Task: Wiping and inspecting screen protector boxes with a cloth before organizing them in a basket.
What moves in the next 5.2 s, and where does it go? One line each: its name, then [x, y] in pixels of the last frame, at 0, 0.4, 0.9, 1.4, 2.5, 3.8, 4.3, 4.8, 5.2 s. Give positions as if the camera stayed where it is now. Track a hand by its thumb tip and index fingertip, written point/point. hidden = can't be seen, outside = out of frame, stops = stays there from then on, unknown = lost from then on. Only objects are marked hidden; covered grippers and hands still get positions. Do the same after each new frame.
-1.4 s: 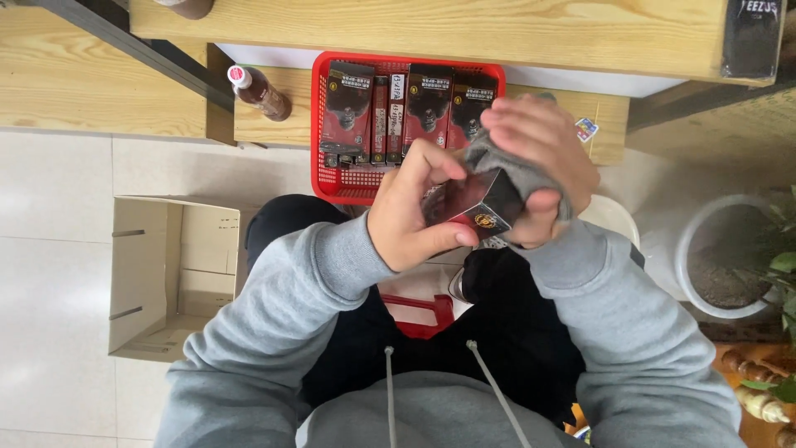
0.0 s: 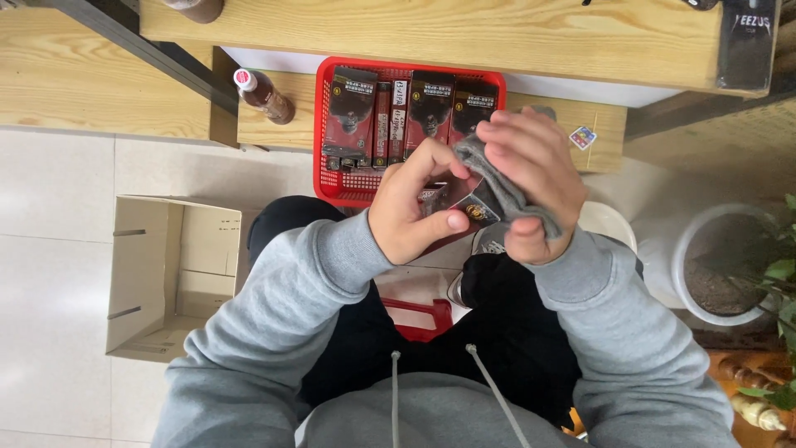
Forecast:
red and black gorilla screen protector box: [468, 202] [459, 183] [442, 193] [376, 117] [430, 110] [348, 53] [418, 115] [355, 60] [451, 148]
gray cleaning cloth: [500, 180] [521, 172] [507, 155] [449, 231] [499, 189] [478, 166] [475, 148] [473, 155] [508, 82]
left hand: [466, 219]/[457, 178] [416, 168]/[442, 156] [404, 133]/[448, 133] [319, 66]/[359, 55] [386, 48]/[408, 30] [264, 21]/[315, 11] [367, 68]/[391, 35] [274, 24]/[325, 11] [403, 83]/[441, 79]
right hand: [533, 228]/[489, 153] [554, 128]/[512, 103] [502, 212]/[506, 103] [465, 299]/[431, 214] [490, 204]/[500, 109] [537, 136]/[489, 82] [487, 141]/[479, 57] [514, 124]/[496, 110] [523, 130]/[502, 38]

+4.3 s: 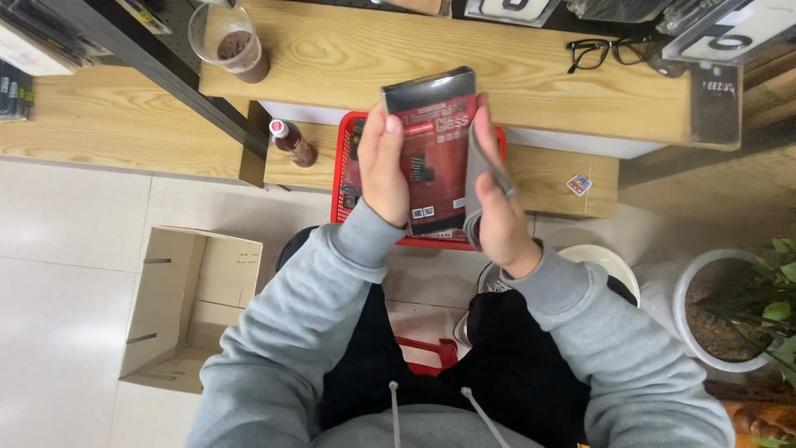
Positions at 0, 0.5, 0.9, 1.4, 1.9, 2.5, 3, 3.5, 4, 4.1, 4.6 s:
red and black gorilla screen protector box: [432, 153] [382, 110] [459, 180] [368, 108] [395, 126] [465, 205] [453, 134] [464, 205] [396, 122] [376, 115] [462, 206]
gray cleaning cloth: [479, 178] [478, 189] [503, 127] [444, 210] [437, 220] [516, 139] [454, 182] [494, 154] [419, 209] [410, 210] [484, 142]
left hand: [392, 116]/[412, 92] [322, 83]/[360, 74] [420, 128]/[451, 126] [312, 82]/[352, 82] [350, 96]/[375, 61] [473, 184]/[489, 125] [409, 135]/[422, 81] [451, 165]/[458, 110] [343, 102]/[377, 91] [320, 95]/[359, 66] [454, 158]/[466, 121]
right hand: [488, 172]/[481, 109] [513, 164]/[497, 152] [516, 163]/[499, 96] [449, 249]/[437, 192] [467, 274]/[430, 223] [504, 213]/[500, 132] [427, 249]/[426, 184] [484, 206]/[494, 133] [409, 280]/[385, 227] [417, 281]/[382, 234] [498, 201]/[480, 123]

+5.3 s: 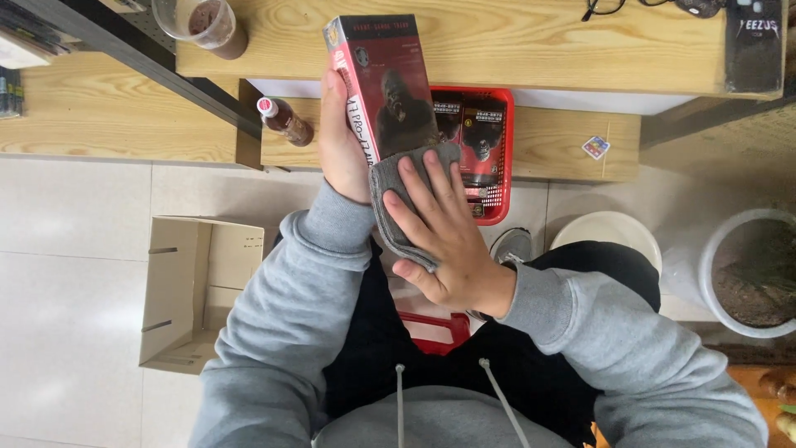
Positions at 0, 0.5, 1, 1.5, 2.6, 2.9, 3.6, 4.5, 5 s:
red and black gorilla screen protector box: [383, 106] [363, 103] [360, 107] [468, 193] [372, 106] [477, 177] [450, 160] [386, 117] [422, 131]
gray cleaning cloth: [410, 202] [411, 193] [465, 185] [498, 151] [493, 169] [542, 129] [499, 154] [457, 181] [525, 139]
left hand: [335, 75]/[348, 41] [295, 74]/[333, 40] [295, 69]/[338, 38] [461, 151]/[486, 122] [328, 69]/[351, 58] [449, 132]/[477, 109] [408, 117]/[439, 90] [326, 84]/[362, 56] [369, 94]/[408, 93]
right hand: [400, 266]/[387, 197] [402, 269]/[382, 197] [527, 142]/[470, 116] [469, 202]/[507, 97] [555, 118]/[500, 108] [554, 189]/[549, 80] [490, 223]/[492, 129] [452, 201]/[455, 151] [602, 125]/[544, 82]

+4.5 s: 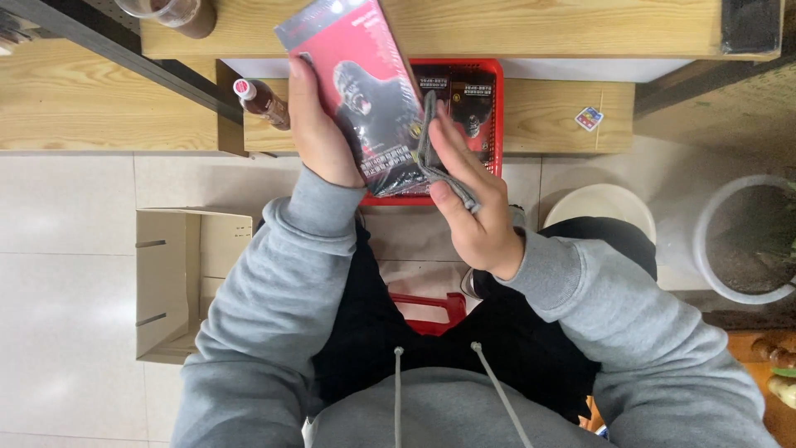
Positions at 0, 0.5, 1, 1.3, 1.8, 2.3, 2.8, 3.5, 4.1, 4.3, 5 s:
red and black gorilla screen protector box: [361, 95] [401, 108] [424, 140] [373, 104] [353, 86] [454, 156] [325, 77] [375, 87] [348, 64] [365, 59] [389, 104]
gray cleaning cloth: [438, 159] [508, 112] [474, 124] [439, 165] [440, 172] [513, 104] [441, 166] [488, 150] [456, 159] [481, 149] [507, 123]
left hand: [293, 60]/[331, 28] [340, 69]/[384, 67] [374, 90]/[407, 81] [313, 61]/[358, 43] [289, 62]/[323, 37] [424, 120]/[443, 103] [248, 67]/[282, 43] [446, 138]/[430, 86] [412, 119]/[417, 90] [383, 109]/[389, 118] [461, 156]/[452, 111]
right hand: [434, 182]/[435, 128] [588, 93]/[527, 49] [471, 182]/[474, 95] [437, 218]/[430, 140] [454, 209]/[440, 131] [523, 155]/[534, 57] [472, 180]/[437, 120] [514, 167]/[497, 86] [481, 172]/[470, 106] [550, 140]/[487, 86] [498, 173]/[536, 79]

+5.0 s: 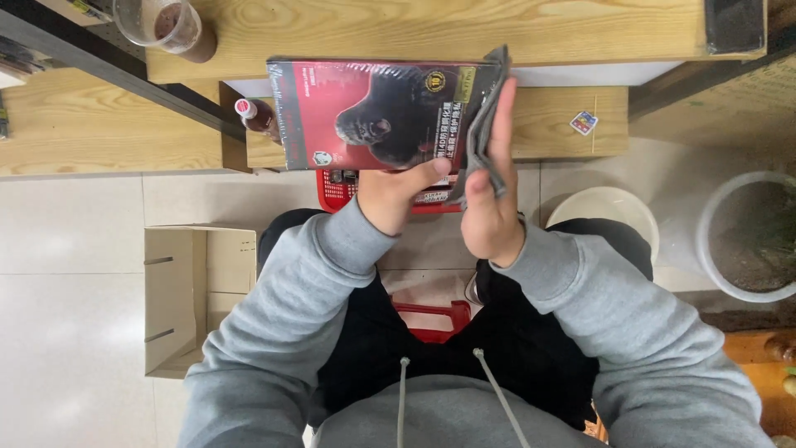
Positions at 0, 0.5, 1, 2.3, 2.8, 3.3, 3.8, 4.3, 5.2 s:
red and black gorilla screen protector box: [377, 113] [375, 112] [332, 67] [353, 98] [305, 64] [294, 61] [326, 64] [364, 76] [382, 77]
gray cleaning cloth: [486, 127] [484, 117] [452, 159] [455, 155] [443, 163] [619, 41] [611, 37] [612, 40] [612, 32]
left hand: [448, 161]/[438, 118] [449, 157]/[439, 110] [376, 118]/[382, 112] [437, 131]/[411, 90] [381, 102]/[378, 104] [367, 93]/[365, 102] [391, 109]/[386, 114] [416, 131]/[411, 114] [431, 136]/[428, 131]
right hand: [479, 175]/[513, 84] [493, 149]/[506, 61] [505, 125]/[462, 99] [469, 161]/[475, 92] [472, 136]/[432, 106] [707, 18]/outside [661, 17]/[650, 14] [663, 32]/[698, 19] [600, 33]/[612, 7]

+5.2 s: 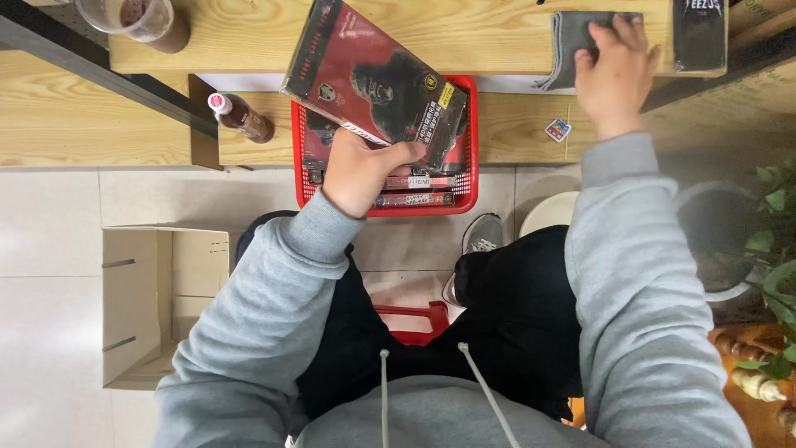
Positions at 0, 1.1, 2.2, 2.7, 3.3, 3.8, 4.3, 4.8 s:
red and black gorilla screen protector box: [376, 85] [417, 56] [393, 38] [444, 66] [395, 57] [418, 76] [387, 60] [392, 69]
gray cleaning cloth: [591, 49] [599, 42] [600, 34] stops
left hand: [424, 146]/[420, 140] [420, 127]/[412, 104] [416, 115]/[384, 115] [411, 118]/[410, 49] [410, 80]/[415, 66] [387, 50]/[413, 84] [394, 63]/[376, 74] [396, 67]/[375, 79]
right hand: [580, 50]/[591, 25] [544, 22]/[558, 13] [560, 18]/outside [467, 76]/outside [438, 141]/[466, 67] [447, 117]/[471, 83] [448, 123]/[455, 80] [466, 133]/[462, 79]

